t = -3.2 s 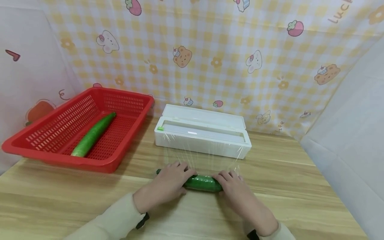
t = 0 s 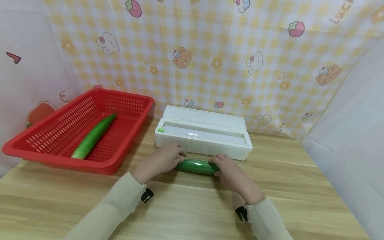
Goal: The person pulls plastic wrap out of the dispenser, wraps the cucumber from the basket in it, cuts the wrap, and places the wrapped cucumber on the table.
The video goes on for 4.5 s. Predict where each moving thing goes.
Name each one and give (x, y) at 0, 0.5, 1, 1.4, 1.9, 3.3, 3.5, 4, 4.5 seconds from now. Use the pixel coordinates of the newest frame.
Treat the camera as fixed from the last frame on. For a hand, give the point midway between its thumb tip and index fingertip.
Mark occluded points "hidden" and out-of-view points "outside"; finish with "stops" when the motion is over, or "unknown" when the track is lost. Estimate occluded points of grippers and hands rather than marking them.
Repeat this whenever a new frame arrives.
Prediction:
clear plastic wrap sheet: (202, 153) (202, 151) (203, 149) (202, 149) (192, 149) (201, 151) stops
left hand: (184, 160) (194, 166) (195, 161) (195, 161) (172, 130) (159, 132) stops
right hand: (210, 169) (209, 166) (209, 162) (205, 162) (189, 159) (156, 136) (157, 136) (160, 137) (163, 137)

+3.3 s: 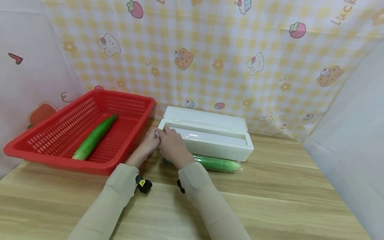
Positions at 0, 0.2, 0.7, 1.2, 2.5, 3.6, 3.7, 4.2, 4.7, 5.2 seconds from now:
right hand: (157, 137) (158, 137) (160, 137) (164, 138) (179, 140) (200, 144) (201, 144) (204, 144) stops

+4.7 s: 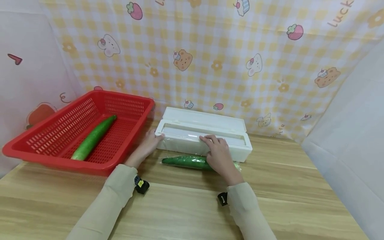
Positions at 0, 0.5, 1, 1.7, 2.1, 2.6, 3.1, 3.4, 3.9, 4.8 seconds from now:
right hand: (204, 144) (206, 144) (207, 145) (214, 146) (220, 147) (227, 148) (231, 149) (234, 150) (244, 151) (247, 151)

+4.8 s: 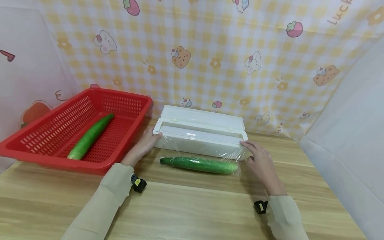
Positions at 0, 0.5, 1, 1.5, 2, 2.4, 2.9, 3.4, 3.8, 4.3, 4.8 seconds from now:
green cucumber: (199, 165) (199, 165) (199, 165) (199, 166) (200, 165) (200, 163) (199, 172) (195, 177) (192, 180) (193, 179) (195, 178)
clear plastic wrap sheet: (199, 153) (199, 153) (199, 153) (200, 154) (201, 154) (203, 153) (203, 159) (199, 165) (196, 170) (196, 172) (197, 176)
left hand: (155, 131) (155, 131) (156, 130) (181, 145) (192, 166) (192, 162) (192, 173) (187, 178) (184, 180) (186, 176) (186, 182)
right hand: (245, 150) (249, 151) (245, 151) (216, 168) (214, 168) (213, 167) (212, 175) (210, 183) (208, 184) (209, 184) (209, 178)

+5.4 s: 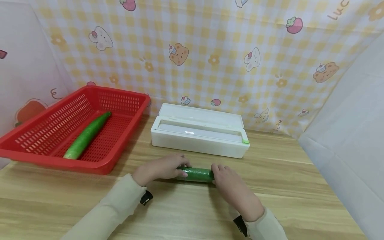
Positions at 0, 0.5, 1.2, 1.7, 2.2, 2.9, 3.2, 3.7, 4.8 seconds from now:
green cucumber: (194, 175) (194, 174) (196, 172) (200, 171) (208, 154) (218, 163) (220, 161) (224, 173) (237, 167)
clear plastic wrap sheet: (195, 174) (195, 173) (196, 172) (200, 171) (208, 154) (218, 163) (220, 161) (224, 173) (237, 167)
left hand: (187, 173) (184, 169) (182, 174) (181, 169) (197, 162) (208, 170) (209, 169) (215, 178) (211, 180)
right hand: (211, 178) (212, 176) (212, 172) (217, 173) (227, 147) (250, 142) (263, 140) (273, 130) (304, 144)

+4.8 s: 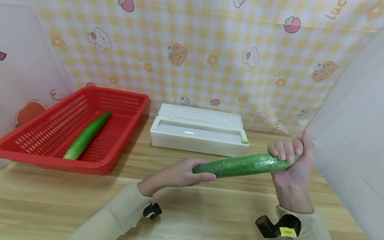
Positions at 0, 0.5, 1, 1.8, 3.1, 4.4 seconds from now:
green cucumber: (235, 167) (234, 162) (237, 172) (215, 162) (216, 147) (226, 157)
clear plastic wrap sheet: (235, 167) (234, 162) (237, 172) (215, 162) (216, 147) (226, 157)
left hand: (210, 180) (202, 169) (194, 184) (174, 150) (176, 144) (194, 159)
right hand: (301, 143) (290, 139) (325, 163) (236, 172) (251, 146) (303, 151)

